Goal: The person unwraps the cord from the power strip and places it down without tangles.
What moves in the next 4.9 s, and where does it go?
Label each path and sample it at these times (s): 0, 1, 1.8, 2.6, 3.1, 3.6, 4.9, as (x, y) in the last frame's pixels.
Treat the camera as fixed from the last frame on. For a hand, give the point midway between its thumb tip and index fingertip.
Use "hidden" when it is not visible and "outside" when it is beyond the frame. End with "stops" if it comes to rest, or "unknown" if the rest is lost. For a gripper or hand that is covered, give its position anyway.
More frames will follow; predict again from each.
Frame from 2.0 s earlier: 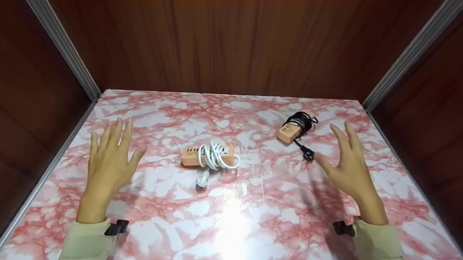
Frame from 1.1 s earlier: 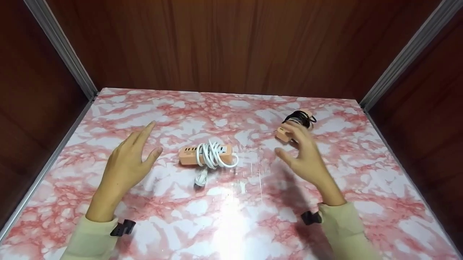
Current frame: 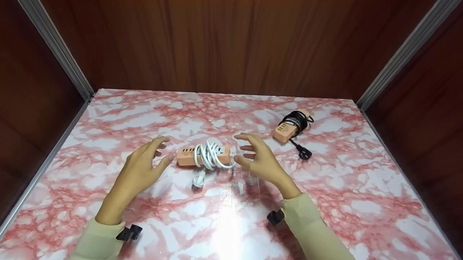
peach power strip with white cord: (204, 156) (204, 156) (204, 157) (205, 155) (207, 154) (207, 154) (241, 115)
left hand: (176, 145) (178, 149) (182, 151) (208, 170) (215, 169) (210, 165) (224, 130)
right hand: (238, 145) (225, 150) (221, 153) (222, 152) (224, 152) (223, 152) (262, 119)

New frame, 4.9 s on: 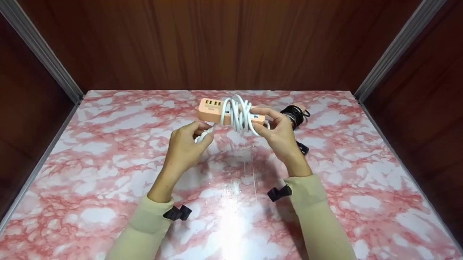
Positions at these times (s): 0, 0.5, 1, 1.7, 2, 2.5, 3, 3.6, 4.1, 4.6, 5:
peach power strip with white cord: (231, 114) (237, 117) (234, 127) (233, 127) (236, 121) (239, 119) (245, 112) (246, 112) stops
left hand: (215, 129) (212, 127) (208, 123) (200, 107) (200, 105) (203, 111) (202, 125) (203, 138) (198, 156) (186, 165) (181, 166)
right hand: (254, 117) (260, 118) (259, 126) (258, 127) (260, 123) (262, 120) (269, 116) (272, 115) stops

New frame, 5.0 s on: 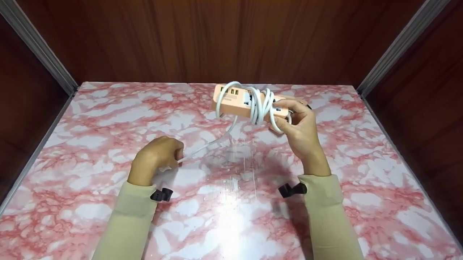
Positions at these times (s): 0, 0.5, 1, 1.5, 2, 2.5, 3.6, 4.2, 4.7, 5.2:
peach power strip with white cord: (250, 103) (248, 106) (247, 106) (246, 109) (245, 111) (241, 118) (251, 108) stops
left hand: (179, 161) (208, 139) (214, 115) (217, 118) (213, 120) (204, 109) (198, 109) (198, 138) (192, 155) (188, 161)
right hand: (276, 110) (274, 111) (274, 113) (272, 114) (272, 115) (268, 120) (277, 113) stops

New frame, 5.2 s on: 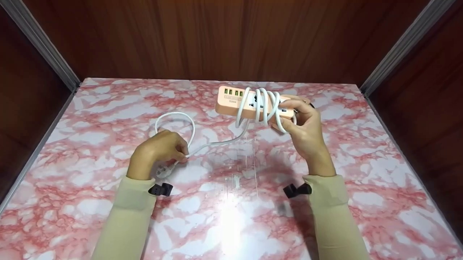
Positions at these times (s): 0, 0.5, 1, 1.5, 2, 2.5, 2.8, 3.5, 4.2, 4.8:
left hand: (190, 158) (194, 149) (226, 128) (238, 135) (235, 134) (227, 128) (222, 124) (216, 113) (200, 98) (197, 95)

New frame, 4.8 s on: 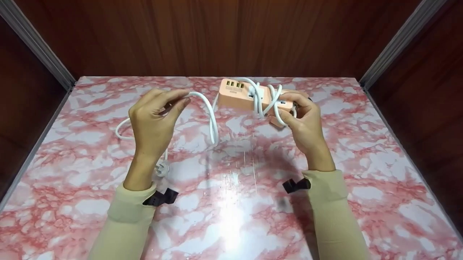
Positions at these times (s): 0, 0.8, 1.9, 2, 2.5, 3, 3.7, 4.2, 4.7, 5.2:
peach power strip with white cord: (255, 97) (259, 93) (259, 93) (259, 93) (259, 93) (258, 93) (255, 97) (246, 107) (241, 115) (242, 115)
left hand: (191, 93) (194, 120) (185, 150) (184, 150) (185, 152) (190, 150) (209, 108) (214, 104) (211, 106) (207, 104)
right hand: (281, 103) (284, 100) (286, 101) (286, 101) (286, 101) (285, 102) (283, 104) (274, 110) (270, 115) (271, 116)

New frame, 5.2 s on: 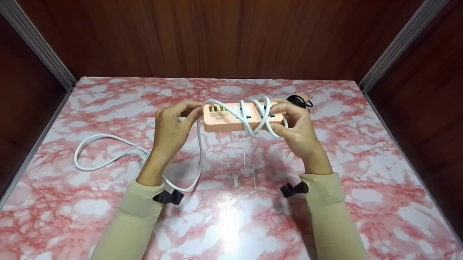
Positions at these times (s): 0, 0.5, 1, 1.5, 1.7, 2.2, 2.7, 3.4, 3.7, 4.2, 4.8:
peach power strip with white cord: (242, 117) (244, 115) (246, 110) (251, 104) (254, 100) (257, 98) (258, 96) (255, 98) (255, 99) (254, 100) (248, 106)
left hand: (208, 105) (202, 101) (198, 98) (198, 99) (200, 103) (206, 121) (203, 131) (200, 130) (200, 126) (203, 120) (197, 108)
right hand: (271, 117) (272, 117) (273, 113) (276, 107) (280, 105) (284, 103) (285, 104) (283, 105) (282, 106) (281, 107) (276, 111)

